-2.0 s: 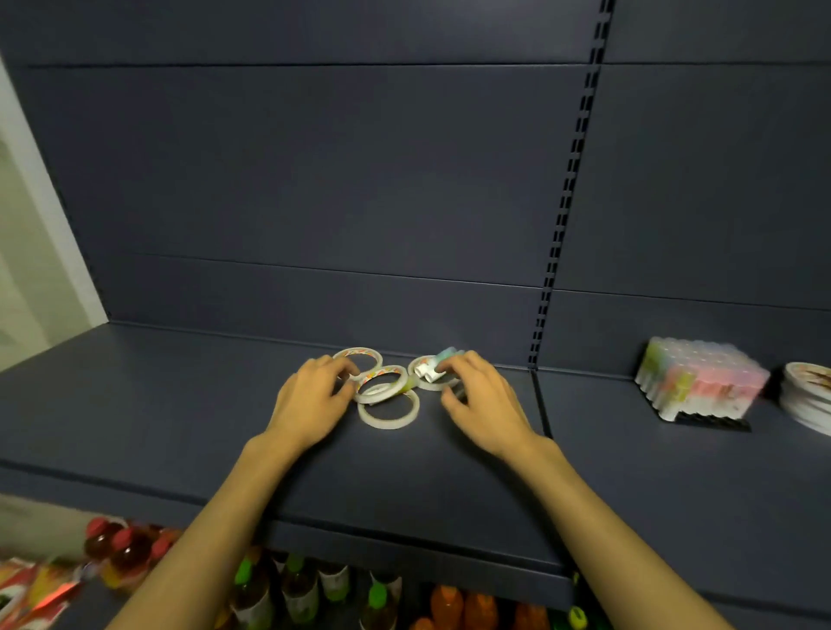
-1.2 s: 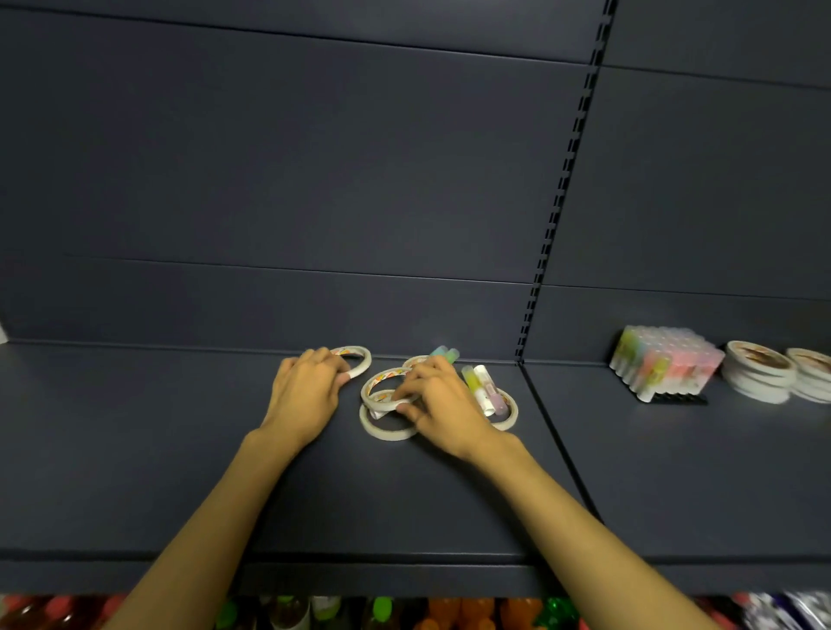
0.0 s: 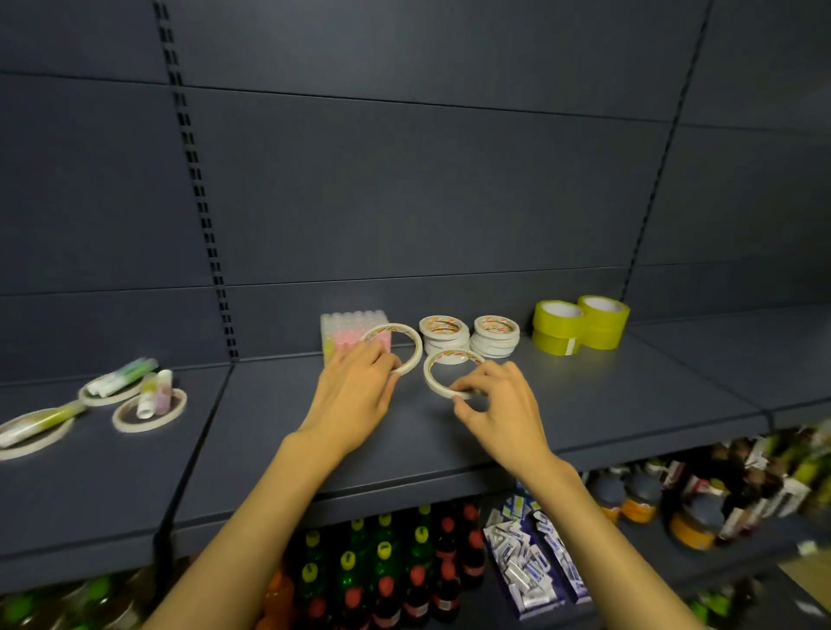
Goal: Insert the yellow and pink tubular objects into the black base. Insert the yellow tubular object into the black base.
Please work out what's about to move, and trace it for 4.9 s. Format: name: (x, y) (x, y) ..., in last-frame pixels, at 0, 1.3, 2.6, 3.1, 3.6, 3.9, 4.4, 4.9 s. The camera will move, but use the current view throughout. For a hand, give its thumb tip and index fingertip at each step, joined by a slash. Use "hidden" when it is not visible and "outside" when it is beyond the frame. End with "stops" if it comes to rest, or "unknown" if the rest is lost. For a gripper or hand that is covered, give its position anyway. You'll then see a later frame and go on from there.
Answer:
thin white tape roll: (392, 349) (451, 322) (442, 324) stops
thin white tape roll: (454, 373) (491, 319) stops
thin white tape roll: (31, 434) (31, 434) (31, 434) (31, 434) (31, 434) (31, 434) (17, 433) (56, 421)
yellow glue stick: (39, 423) (39, 423) (39, 423) (39, 423) (31, 420) (39, 409) outside outside
left hand: (393, 373)/(393, 373) (452, 329)/(450, 328) (171, 445)/(159, 412) outside (22, 420)/(28, 419) (37, 412)/(44, 412) outside outside
right hand: (455, 398)/(450, 391) (498, 331)/(494, 323) (208, 415)/(196, 392) (69, 427)/(63, 408) (60, 390)/(54, 381) (52, 393)/(44, 383) outside (42, 440)/(40, 434)

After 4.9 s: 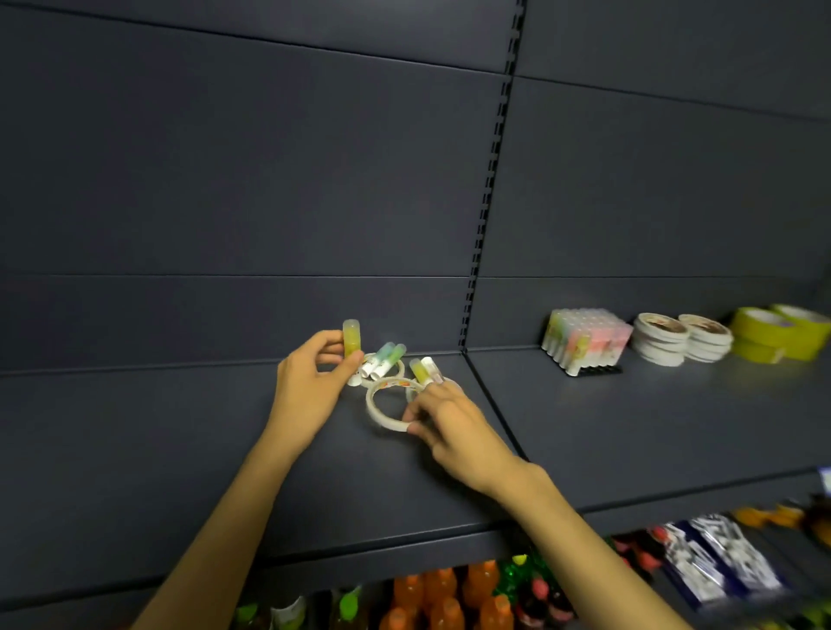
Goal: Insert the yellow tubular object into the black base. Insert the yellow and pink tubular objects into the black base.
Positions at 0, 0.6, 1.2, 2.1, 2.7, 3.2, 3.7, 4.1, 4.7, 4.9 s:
thin white tape roll: (395, 404) (654, 415) (721, 378) (661, 319) stops
yellow glue stick: (352, 348) (615, 383) (670, 362) (616, 338) (591, 347) (589, 351) stops
left hand: (360, 354)/(356, 340) (625, 388)/(621, 369) (685, 362)/(674, 343) (629, 337)/(627, 321) (606, 346)/(602, 335) (607, 347)/(593, 340) (572, 374)/(558, 355) (470, 388)/(468, 386) (439, 365)/(416, 367) (438, 371)/(421, 395)
right hand: (410, 422)/(407, 417) (680, 440)/(681, 435) (750, 396)/(746, 391) (681, 328)/(676, 327) (660, 349)/(653, 346) (657, 353)/(651, 351) (623, 372)/(618, 370) (529, 388)/(522, 383) (467, 377)/(467, 381) (450, 376)/(458, 386)

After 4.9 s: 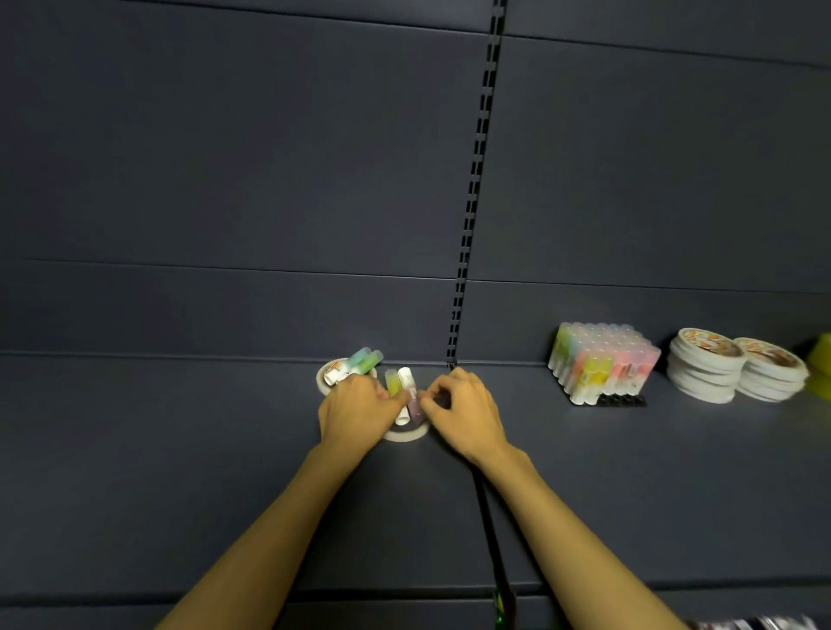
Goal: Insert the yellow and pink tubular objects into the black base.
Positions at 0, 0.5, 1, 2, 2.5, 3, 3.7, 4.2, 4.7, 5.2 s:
yellow glue stick: (396, 395) (369, 356) (340, 345) (582, 342) (649, 368) (614, 327) (630, 338) (626, 357) (613, 381) (609, 381)
pink glue stick: (410, 392) (410, 392) (394, 391) (650, 378) (680, 379) (661, 368) (636, 377) (637, 381) (630, 379) (639, 381)
left hand: (406, 386)/(382, 413) (378, 349)/(363, 365) (347, 340)/(345, 342) (589, 337)/(580, 315) (666, 362)/(660, 346) (625, 337)/(612, 339) (647, 347)/(636, 304) (639, 365)/(640, 344) (610, 380)/(619, 356) (602, 357)/(604, 332)
right hand: (420, 393)/(429, 405) (390, 420)/(422, 416) (392, 408)/(413, 415) (666, 368)/(672, 359) (691, 370)/(697, 360) (667, 361)/(674, 353) (645, 371)/(646, 362) (642, 376)/(638, 362) (651, 385)/(636, 356) (659, 361)/(644, 345)

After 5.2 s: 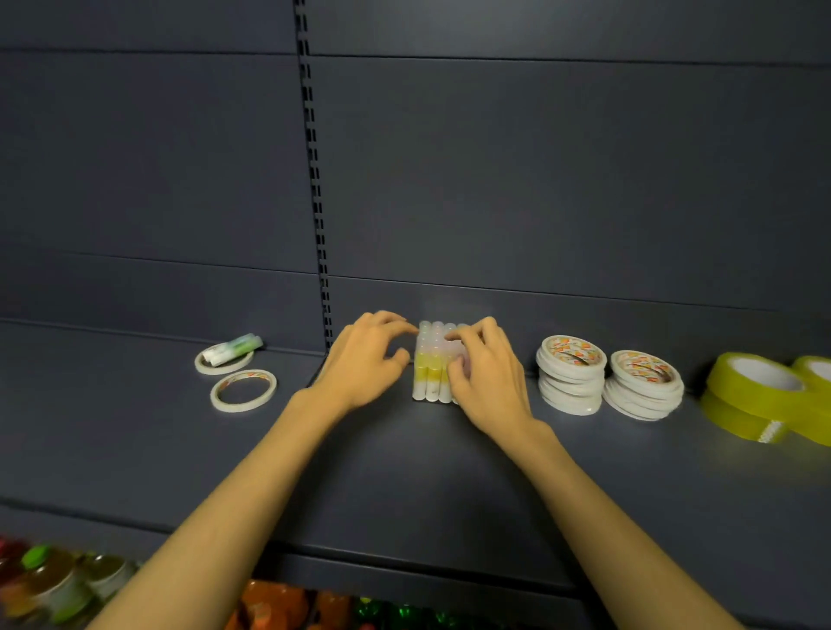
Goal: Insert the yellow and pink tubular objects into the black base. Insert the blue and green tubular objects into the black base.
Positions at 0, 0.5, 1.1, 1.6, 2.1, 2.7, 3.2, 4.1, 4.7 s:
blue glue stick: (229, 347) (229, 347) (229, 347) (223, 342) (186, 303) (193, 292) (322, 311) (479, 366) (477, 374)
green glue stick: (235, 351) (235, 351) (235, 351) (240, 354) (236, 352) (255, 327) (407, 335) (495, 377) (489, 382)
left hand: (402, 349)/(416, 327) (228, 349)/(236, 340) (199, 347)/(199, 352) (213, 342)/(215, 343) (170, 314)/(181, 316) (192, 304)/(204, 303) (329, 328)/(317, 279) (484, 356)/(483, 344) (475, 373)/(473, 359)
right hand: (461, 357)/(452, 341) (295, 361)/(296, 357) (222, 356)/(223, 343) (241, 337)/(259, 341) (226, 334)/(243, 348) (245, 309)/(258, 310) (405, 321)/(411, 313) (493, 367)/(503, 358) (494, 378)/(497, 373)

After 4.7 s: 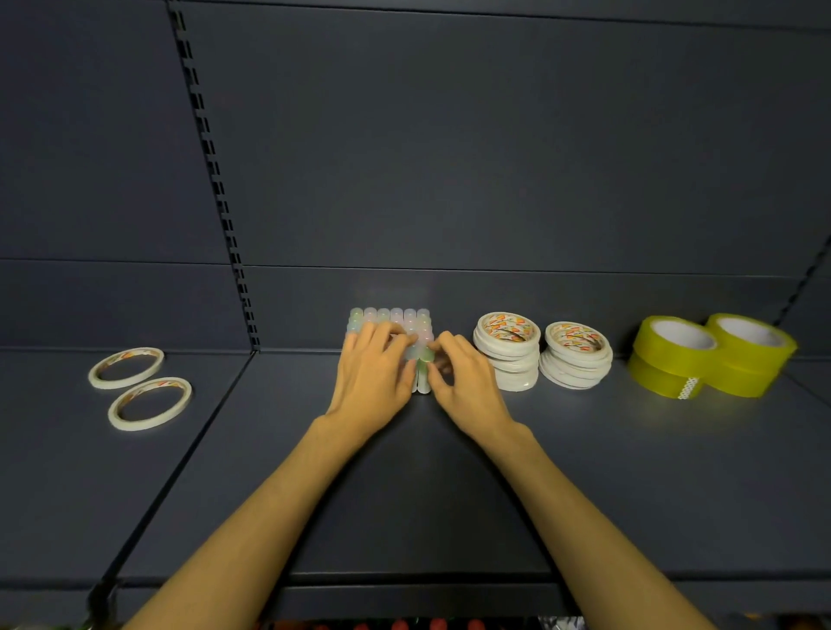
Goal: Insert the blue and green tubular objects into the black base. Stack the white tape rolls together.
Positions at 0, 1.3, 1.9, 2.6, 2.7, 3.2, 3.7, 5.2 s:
thin white tape roll: (126, 368) (126, 367) (148, 366) (347, 299) (385, 296) (507, 297) (582, 322) (579, 331)
thin white tape roll: (149, 404) (149, 405) (185, 376) (445, 315) (497, 309) (573, 334) hidden hidden
black base filled with colorful glue sticks: (392, 343) (392, 343) (392, 343) (392, 343) (392, 343) (392, 343) (392, 343) (379, 370)
left hand: (408, 360)/(406, 346) (101, 379)/(115, 360) (118, 378)/(126, 377) (343, 326)/(345, 325) (384, 324)/(386, 324) (515, 322)/(519, 320) (590, 333)/(588, 328) (348, 374)/(356, 361)
right hand: (429, 364)/(432, 358) (138, 413)/(149, 394) (165, 395)/(167, 394) (463, 340)/(457, 343) (517, 334)/(510, 335) (592, 346)/(588, 344) (632, 347)/(618, 343) (412, 433)/(395, 375)

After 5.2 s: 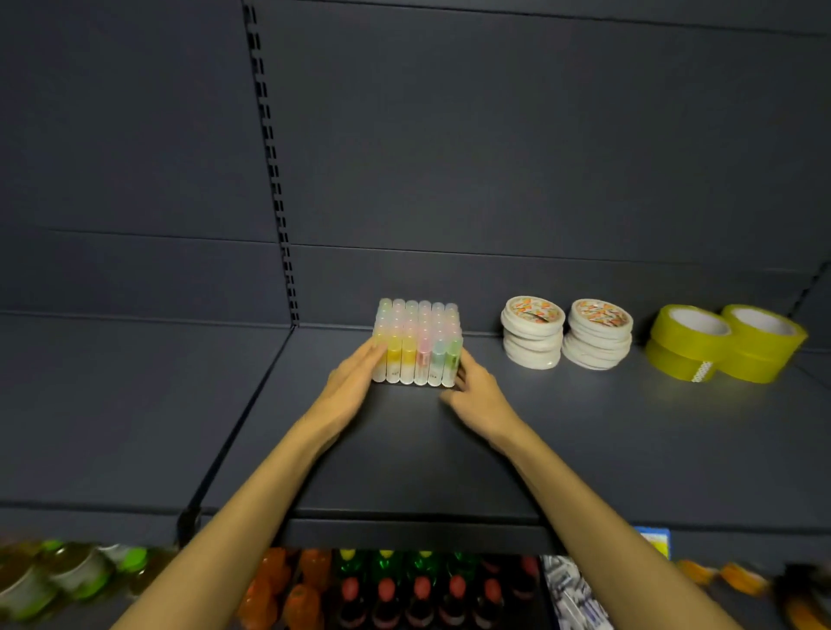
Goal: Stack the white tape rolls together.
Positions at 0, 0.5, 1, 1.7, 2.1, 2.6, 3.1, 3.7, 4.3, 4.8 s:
thin white tape roll: (534, 310) (534, 310) (534, 310) (534, 310) (534, 310) (534, 310) (535, 314) (538, 351) stops
yellow glue stick: (393, 360) (366, 410) stops
yellow glue stick: (408, 360) (384, 411) stops
pink glue stick: (422, 361) (401, 413) stops
blue glue stick: (436, 361) (420, 414) stops
green glue stick: (452, 362) (438, 413) stops
black base filled with colorful glue sticks: (417, 343) (394, 389) (395, 390) (386, 389) stops
stack of white tape rolls: (532, 331) (532, 331) (532, 331) (532, 331) (532, 331) (536, 331) (529, 337) (532, 375) stops
left hand: (394, 342)/(398, 333) (350, 428)/(363, 393) (351, 435)/(357, 394) (344, 407)/(336, 367) (502, 347)/(495, 302) (533, 313)/(513, 312) (525, 309)/(524, 310) (550, 383)/(533, 342) (566, 396)/(536, 339) (528, 343)/(538, 343)
right hand: (448, 399)/(431, 348) (428, 432)/(422, 387) (433, 433)/(426, 392) (459, 431)/(462, 389) (559, 380)/(563, 345) (562, 345)/(566, 322) (557, 347)/(552, 332) (557, 398)/(565, 345) (562, 390)/(570, 344) (555, 350)/(538, 346)

